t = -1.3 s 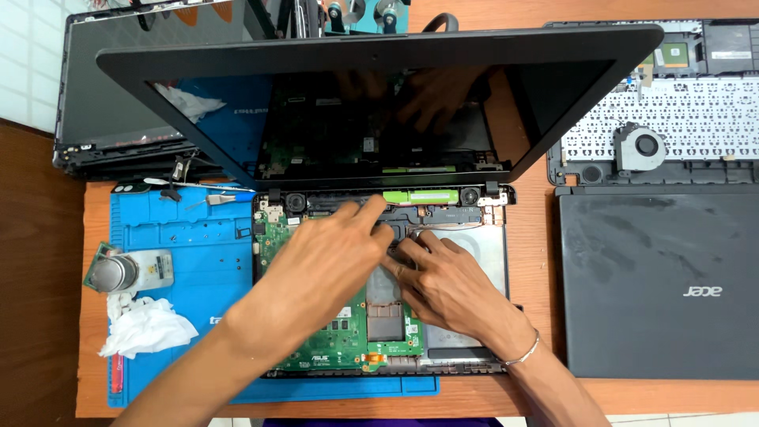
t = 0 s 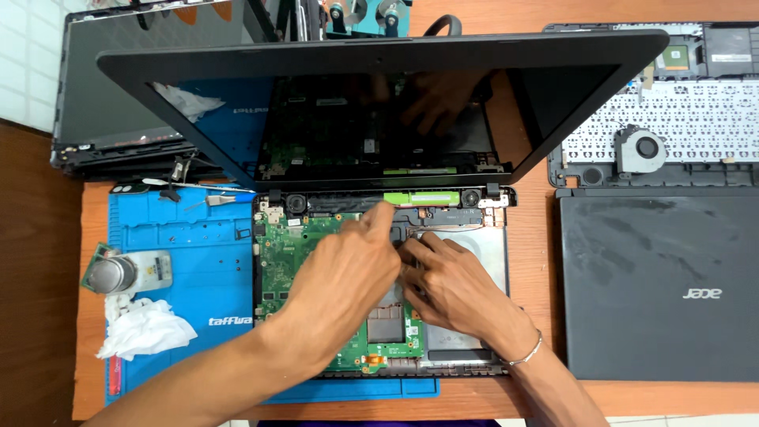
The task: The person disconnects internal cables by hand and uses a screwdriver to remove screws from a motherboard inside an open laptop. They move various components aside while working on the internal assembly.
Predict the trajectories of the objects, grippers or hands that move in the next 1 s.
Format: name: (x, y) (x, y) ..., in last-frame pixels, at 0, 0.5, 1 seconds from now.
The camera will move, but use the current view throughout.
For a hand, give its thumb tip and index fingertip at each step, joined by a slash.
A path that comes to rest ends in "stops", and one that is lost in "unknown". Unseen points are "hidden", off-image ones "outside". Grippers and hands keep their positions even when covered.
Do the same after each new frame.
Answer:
left hand: (356, 257)/(352, 248) (357, 257)/(350, 252) (387, 253)/(352, 240)
right hand: (410, 290)/(417, 280) (413, 286)/(407, 269) (411, 284)/(406, 263)

